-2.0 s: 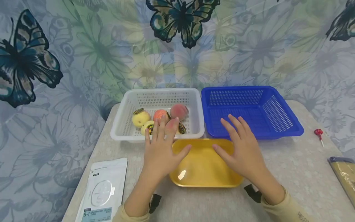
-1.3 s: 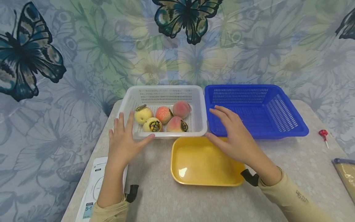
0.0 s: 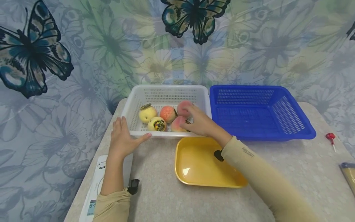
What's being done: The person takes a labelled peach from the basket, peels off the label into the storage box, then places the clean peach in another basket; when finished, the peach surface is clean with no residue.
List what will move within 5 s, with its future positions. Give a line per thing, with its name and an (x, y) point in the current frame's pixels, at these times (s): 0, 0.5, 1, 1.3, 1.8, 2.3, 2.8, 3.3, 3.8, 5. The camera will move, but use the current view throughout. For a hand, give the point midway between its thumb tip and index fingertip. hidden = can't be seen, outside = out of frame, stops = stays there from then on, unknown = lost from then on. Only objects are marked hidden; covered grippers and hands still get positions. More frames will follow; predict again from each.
pink peach: (179, 125) (179, 124) (179, 124) (180, 123) (179, 119) (181, 114) (185, 114) (191, 118) (197, 123) (196, 125)
round black-and-yellow sticker label: (187, 123) (187, 122) (186, 122) (185, 121) (186, 117) (190, 113) (195, 114) (204, 119) (210, 123) (206, 123)
right hand: (176, 116) (175, 122) (174, 123) (174, 123) (173, 119) (175, 114) (178, 114) (185, 117) (190, 121) (205, 119)

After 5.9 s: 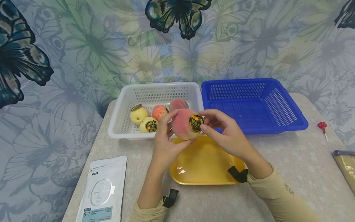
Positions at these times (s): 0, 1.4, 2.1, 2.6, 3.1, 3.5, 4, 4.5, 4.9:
round black-and-yellow sticker label: (196, 123) (197, 123) (198, 123) (200, 123) (209, 125) (220, 134) (217, 149) (214, 154) (213, 157)
right hand: (196, 121) (197, 119) (197, 122) (201, 122) (209, 123) (219, 132) (214, 148) (208, 155) (206, 158)

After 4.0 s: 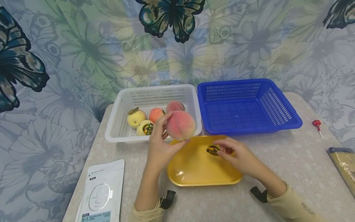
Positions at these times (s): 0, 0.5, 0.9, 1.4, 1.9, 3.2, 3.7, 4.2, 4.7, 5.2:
pink peach: (181, 126) (181, 126) (181, 126) (181, 126) (182, 127) (197, 121) (215, 112) (224, 109) (226, 113) (227, 119)
round black-and-yellow sticker label: (213, 150) (211, 155) (210, 158) stops
left hand: (176, 127) (176, 127) (177, 127) (177, 127) (178, 128) (194, 122) (214, 111) (221, 107) (223, 109) (224, 117)
right hand: (211, 149) (205, 155) (203, 159) (203, 160) (221, 147) (282, 117) unknown

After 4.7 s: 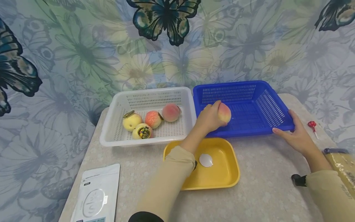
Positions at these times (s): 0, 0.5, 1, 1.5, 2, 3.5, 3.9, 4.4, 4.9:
pink peach: (222, 115) (223, 121) (224, 122) (220, 122) stops
left hand: (219, 111) (219, 119) (224, 117) (230, 112) (182, 121) (119, 134) (117, 134) unknown

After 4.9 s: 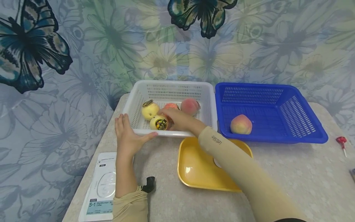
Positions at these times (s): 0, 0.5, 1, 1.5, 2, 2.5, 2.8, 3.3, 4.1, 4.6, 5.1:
yellow-pink peach: (160, 123) (161, 123) (161, 123) (167, 110) (177, 106) (187, 118) (195, 124) (199, 122) (200, 122) (199, 121) (196, 119)
round black-and-yellow sticker label: (161, 124) (159, 125) (158, 125) (164, 110) (177, 104) (192, 115) (201, 121) (209, 120) (213, 121) (222, 121) (236, 149)
right hand: (158, 122) (159, 123) (159, 122) (163, 113) (175, 107) (187, 118) (195, 124) (211, 116) (211, 117) (220, 117) (234, 144)

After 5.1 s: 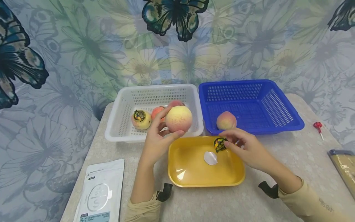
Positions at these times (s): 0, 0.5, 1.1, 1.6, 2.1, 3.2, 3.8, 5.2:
yellow-pink peach: (179, 120) (179, 119) (178, 119) (180, 120) (185, 122) (249, 114) (256, 113) (247, 123)
round black-and-yellow sticker label: (220, 145) (208, 171) (206, 173) (208, 176) stops
left hand: (173, 120) (173, 120) (173, 119) (174, 120) (181, 122) (247, 114) (255, 112) (247, 119)
right hand: (218, 140) (205, 168) (206, 175) (212, 175) (232, 151) (283, 117) (282, 117) unknown

